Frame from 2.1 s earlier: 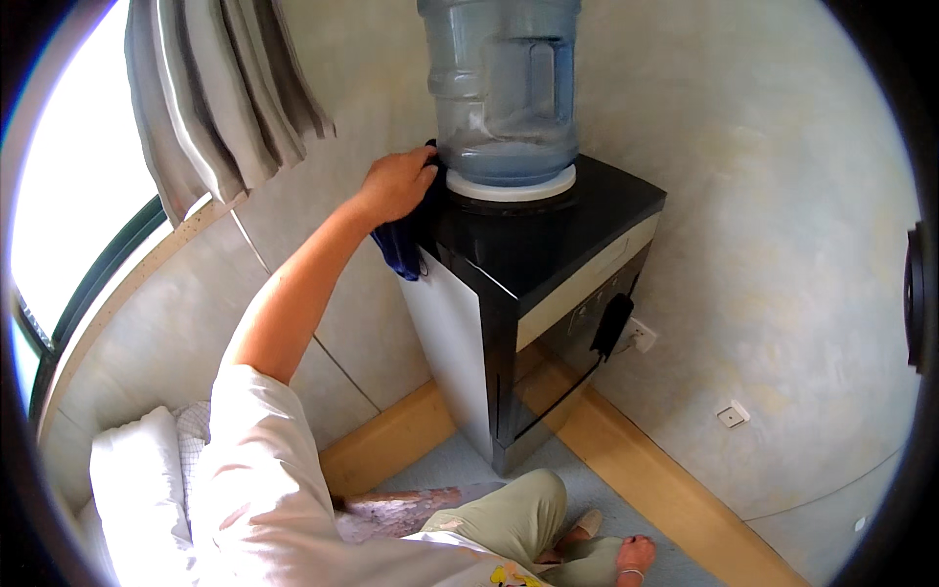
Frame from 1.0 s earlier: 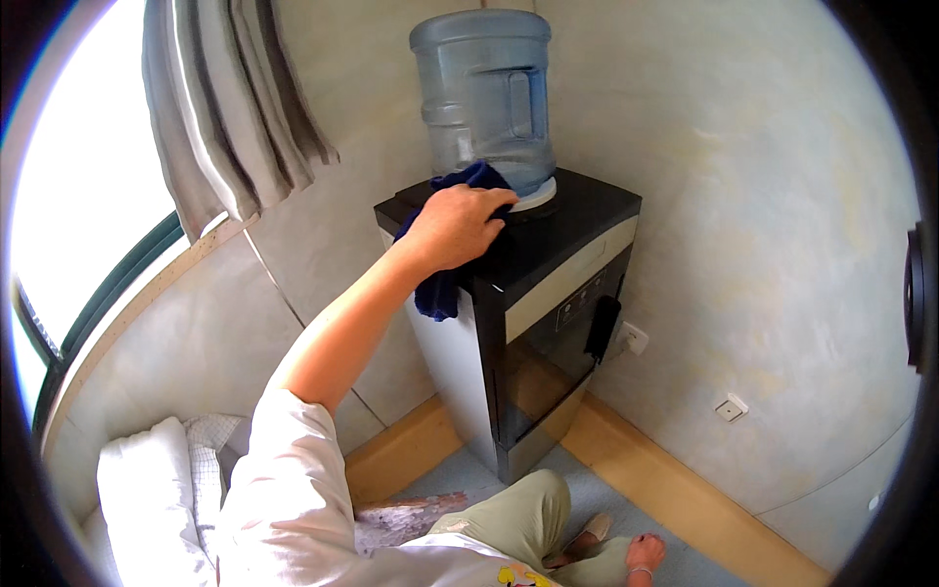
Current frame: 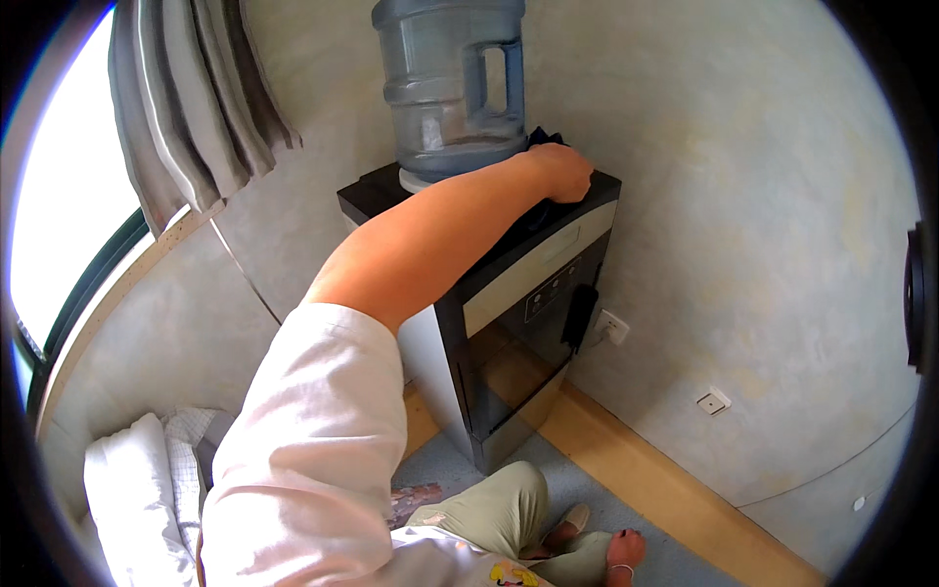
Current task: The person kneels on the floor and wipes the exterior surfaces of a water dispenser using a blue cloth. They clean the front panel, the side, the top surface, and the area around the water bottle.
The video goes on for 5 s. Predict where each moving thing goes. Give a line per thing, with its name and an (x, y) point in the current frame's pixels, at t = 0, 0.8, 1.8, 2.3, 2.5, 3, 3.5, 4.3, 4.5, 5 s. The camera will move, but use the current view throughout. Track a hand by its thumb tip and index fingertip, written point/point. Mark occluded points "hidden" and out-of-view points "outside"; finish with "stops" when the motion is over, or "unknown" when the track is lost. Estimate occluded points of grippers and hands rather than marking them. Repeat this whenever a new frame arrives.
blue cloth: (534, 198) (347, 239) (370, 179) (357, 200) (370, 222) (413, 238) (484, 195) (474, 266) (494, 276) (487, 254)
left hand: (580, 184)/(583, 171) (356, 179)/(361, 165) (399, 124)/(398, 122) (380, 134)/(384, 141) (385, 147)/(381, 147) (458, 191)/(461, 161) (527, 206)/(557, 175) (459, 284)/(500, 273) (487, 288)/(529, 276) (555, 228)/(575, 218)

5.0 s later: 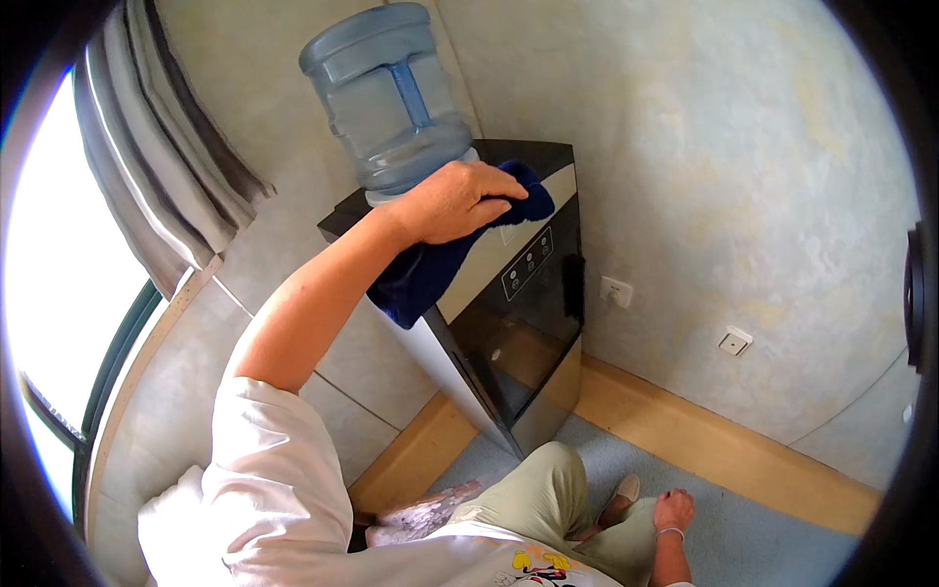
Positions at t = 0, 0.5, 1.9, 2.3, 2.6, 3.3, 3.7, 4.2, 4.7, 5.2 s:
blue cloth: (448, 247) (504, 193) (535, 189) (512, 276) (461, 297) (433, 276) (462, 342) (485, 323) (475, 337) (452, 276)
left hand: (503, 206)/(521, 192) (559, 165)/(562, 146) (564, 207)/(567, 195) (542, 289)/(552, 270) (497, 308)/(507, 289) (465, 308)/(481, 281) (491, 365)/(500, 345) (521, 320)/(520, 313) (507, 342)/(509, 334) (459, 282)/(481, 259)

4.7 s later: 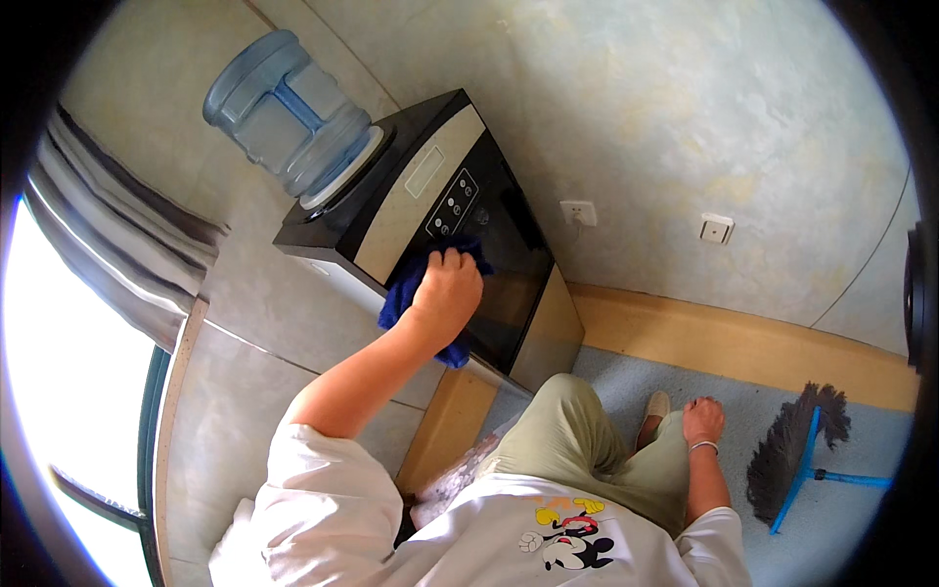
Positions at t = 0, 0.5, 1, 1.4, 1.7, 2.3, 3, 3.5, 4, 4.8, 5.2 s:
blue cloth: (430, 293) (370, 244) (350, 256) (352, 277) (426, 329) (388, 300) (366, 292) (368, 301) (333, 274) (399, 312) (447, 339)
left hand: (460, 289)/(461, 281) (378, 247)/(390, 221) (326, 242)/(323, 222) (338, 276)/(321, 260) (433, 330)/(429, 319) (402, 309)/(385, 295) (375, 283)/(354, 273) (376, 291)/(358, 282) (310, 246)/(298, 242) (362, 292)/(370, 295) (416, 319)/(427, 324)
right hand: (694, 403)/(699, 408) (694, 403)/(699, 408) (695, 404)/(701, 409) (696, 405)/(701, 409) (697, 404)/(702, 409) (702, 409)/(706, 406) (693, 414)/(699, 402) (415, 213)/(407, 194) (349, 166)/(349, 148) (353, 164)/(361, 162) (353, 165)/(364, 160)

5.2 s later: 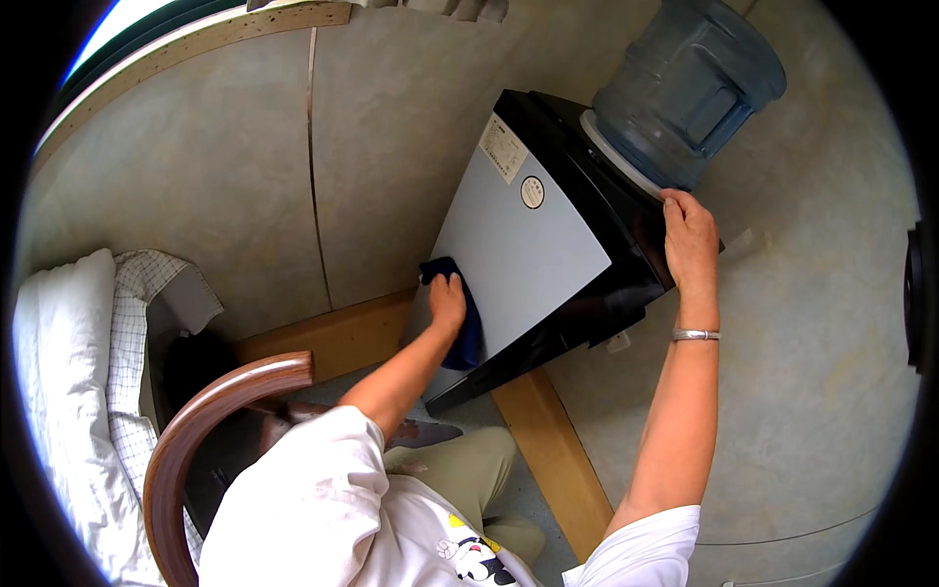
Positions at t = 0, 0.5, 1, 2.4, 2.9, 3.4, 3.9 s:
blue cloth: (456, 313) (548, 213) (492, 137) (507, 168) (578, 262) (585, 273) (595, 255)
left hand: (454, 270)/(450, 279) (588, 221)/(589, 202) (537, 85)/(527, 90) (568, 119)/(553, 125) (668, 233)/(652, 215) (592, 128)/(602, 147) (602, 160)/(593, 161)
right hand: (672, 195)/(666, 194) (672, 192)/(665, 191) (667, 195)/(665, 194) (678, 199)/(670, 189) (721, 221)/(719, 202) (600, 228)/(625, 212) (678, 215)/(666, 220)

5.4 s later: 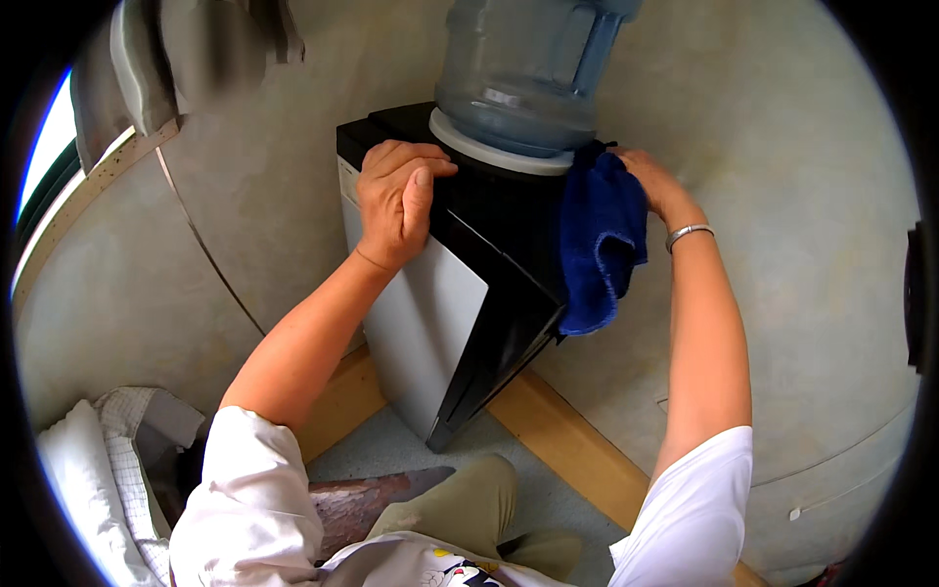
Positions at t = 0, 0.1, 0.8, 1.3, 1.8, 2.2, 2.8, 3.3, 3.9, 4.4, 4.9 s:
blue cloth: (600, 235) (601, 234) (608, 216) (587, 273) (513, 361) (495, 375) (522, 345) (516, 369) (504, 371) (457, 423) (493, 391)
left hand: (432, 168)/(447, 170) (430, 168)/(445, 170) (424, 173)/(443, 172) (420, 165)/(439, 168) (418, 163)/(438, 168) (418, 163)/(440, 166) (409, 161)/(437, 165) stops
right hand: (606, 167)/(599, 166) (602, 167)/(596, 161) (601, 147)/(593, 143) (638, 212)/(632, 202) (528, 355)/(532, 349) (485, 373)/(477, 374) (536, 329)/(548, 322) (521, 352)/(545, 327) (534, 340)/(539, 333) (471, 407)/(474, 403) (476, 396)/(488, 374)

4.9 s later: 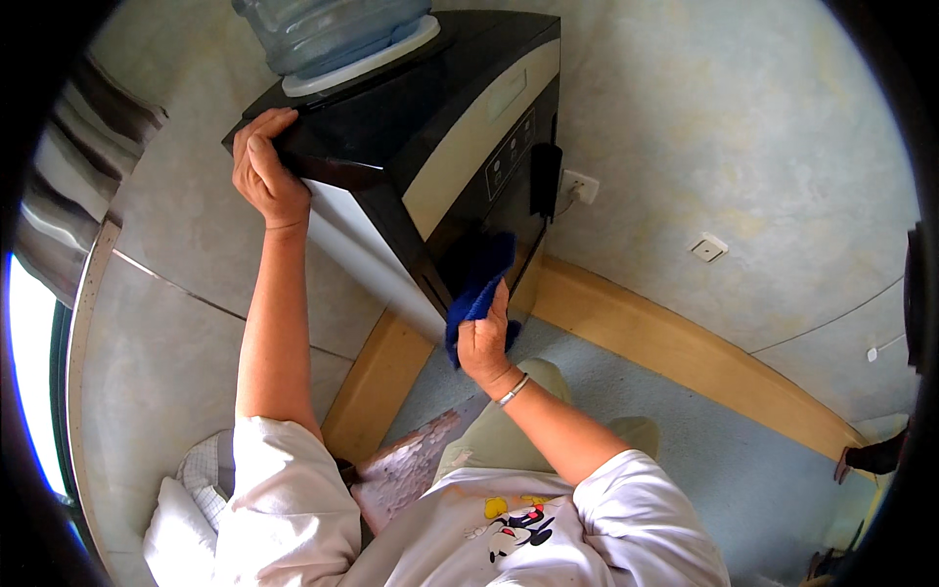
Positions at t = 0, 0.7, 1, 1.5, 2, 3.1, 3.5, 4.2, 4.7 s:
blue cloth: (478, 293) (459, 290) (469, 317) (487, 354) (510, 292) (544, 180) (543, 181) (532, 175) (449, 250)
right hand: (462, 306)/(465, 279) (439, 298)/(467, 266) (460, 329)/(481, 307) (493, 347)/(496, 332) (527, 273)/(528, 264) (558, 140)/(563, 129) (564, 144)/(565, 136) (550, 146)/(550, 129) (458, 265)/(446, 239)

